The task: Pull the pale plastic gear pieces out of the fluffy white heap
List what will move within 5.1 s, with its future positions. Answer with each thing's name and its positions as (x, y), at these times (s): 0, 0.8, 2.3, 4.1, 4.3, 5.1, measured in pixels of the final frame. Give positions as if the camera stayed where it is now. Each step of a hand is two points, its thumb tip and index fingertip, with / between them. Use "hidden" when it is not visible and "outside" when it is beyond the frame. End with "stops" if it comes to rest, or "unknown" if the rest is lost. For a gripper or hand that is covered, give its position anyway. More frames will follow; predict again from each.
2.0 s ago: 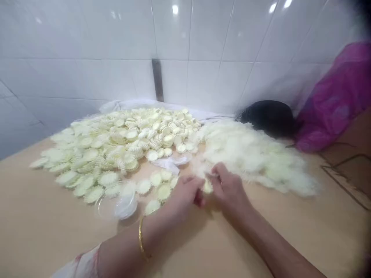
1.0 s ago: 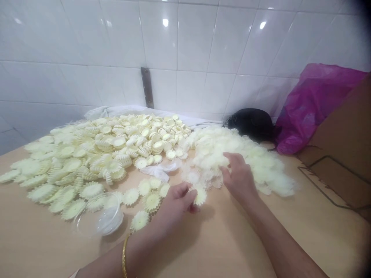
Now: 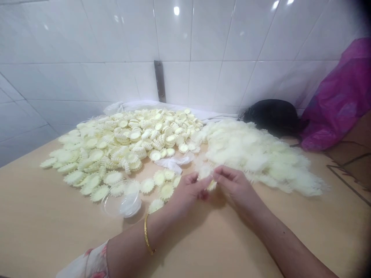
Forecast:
pale yellow gear-shaped piece: (212, 185) (211, 187) (202, 187) (188, 171) (191, 169) (213, 180)
right hand: (211, 173)/(213, 182) (209, 177)/(213, 182) (205, 178)/(204, 179) (199, 184)/(182, 177) (206, 187)/(187, 167) (214, 165)/(219, 181)

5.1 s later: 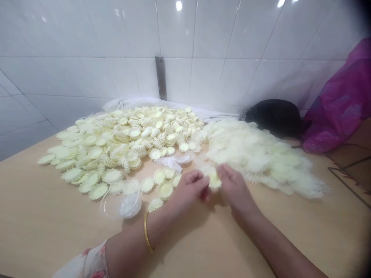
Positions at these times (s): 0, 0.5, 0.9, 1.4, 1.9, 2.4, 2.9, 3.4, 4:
pale yellow gear-shaped piece: (214, 180) (207, 182) (202, 183) (207, 182) (204, 182) (206, 183) (212, 186) (209, 188) (212, 184)
left hand: (213, 177)/(206, 187) (209, 176)/(203, 183) (206, 171)/(195, 183) (210, 175)/(202, 181) (206, 174)/(202, 179) (207, 173)/(203, 184) (212, 185)/(207, 187) (211, 183)/(207, 184) (212, 183)/(206, 190)
right hand: (215, 165)/(220, 181) (211, 168)/(212, 184) (205, 175)/(206, 177) (209, 174)/(207, 178) (208, 173)/(209, 182) (207, 177)/(211, 184) (213, 169)/(221, 181) (207, 175)/(211, 182) (214, 169)/(218, 180)

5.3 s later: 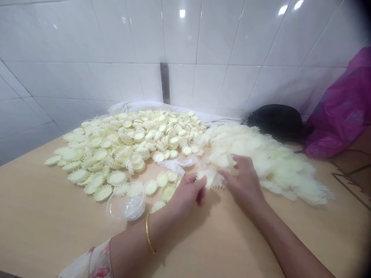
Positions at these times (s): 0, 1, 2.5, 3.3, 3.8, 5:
pale yellow gear-shaped piece: (205, 179) (208, 185) (208, 179) (207, 174) (208, 183) (212, 187)
left hand: (208, 177)/(202, 189) (209, 180)/(205, 184) (209, 181)/(205, 184) (208, 174)/(207, 183) (208, 174)/(209, 188) (216, 185)/(210, 190)
right hand: (222, 168)/(229, 158) (212, 177)/(212, 187) (214, 175)/(214, 182) (213, 183)/(208, 187) (209, 185)/(215, 188) (213, 180)/(216, 186)

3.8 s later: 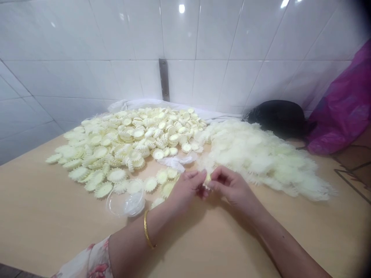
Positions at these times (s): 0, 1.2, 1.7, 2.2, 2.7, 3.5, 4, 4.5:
left hand: (208, 171)/(209, 184) (215, 182)/(209, 187) (213, 180)/(207, 185) (209, 179)/(203, 188) (209, 175)/(207, 183) (205, 167)/(209, 181) (214, 180)/(207, 182) (212, 180)/(205, 185)
right hand: (208, 181)/(215, 184) (213, 177)/(216, 182) (218, 168)/(224, 179) (235, 160)/(240, 170) (230, 164)/(228, 163) (212, 181)/(216, 183) (214, 173)/(216, 183) (207, 182)/(209, 181)

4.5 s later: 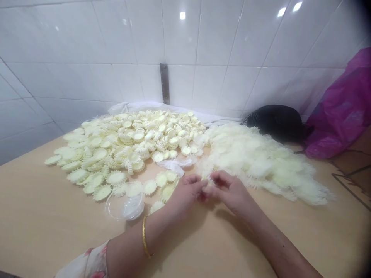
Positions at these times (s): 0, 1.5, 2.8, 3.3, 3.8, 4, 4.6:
pale yellow gear-shaped piece: (208, 183) (207, 180) (212, 188) (208, 182) (206, 181) (207, 182) (208, 191)
left hand: (212, 184)/(205, 189) (206, 180)/(200, 184) (211, 188)/(205, 197) (207, 187)/(206, 174) (206, 185)/(201, 170) (209, 185)/(208, 185) (212, 180)/(205, 190)
right hand: (207, 186)/(209, 185) (226, 166)/(222, 178) (242, 158)/(244, 171) (227, 168)/(230, 173) (224, 173)/(222, 171) (225, 174)/(219, 165) (209, 186)/(209, 189)

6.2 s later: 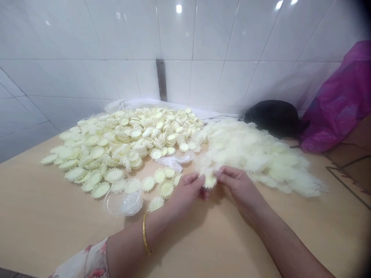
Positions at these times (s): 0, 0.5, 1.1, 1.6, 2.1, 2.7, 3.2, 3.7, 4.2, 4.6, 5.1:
pale yellow gear-shaped piece: (210, 181) (211, 184) (211, 185) (211, 190) (206, 184) (203, 187) (206, 183) (208, 184) (213, 186) (209, 183) (208, 186)
left hand: (210, 175)/(209, 186) (212, 178)/(205, 185) (208, 180)/(200, 189) (208, 184)/(206, 195) (205, 175)/(202, 188) (206, 174)/(205, 184) (207, 183)/(205, 183) (211, 179)/(207, 184) (213, 181)/(206, 189) (208, 179)/(206, 185) (209, 180)/(208, 182)
right hand: (214, 172)/(219, 183) (215, 169)/(220, 181) (215, 165)/(222, 177) (240, 153)/(246, 166) (223, 164)/(219, 168) (207, 180)/(210, 185) (214, 172)/(214, 180) (209, 178)/(211, 183) (217, 166)/(222, 178) (216, 165)/(221, 176) (209, 179)/(214, 179)

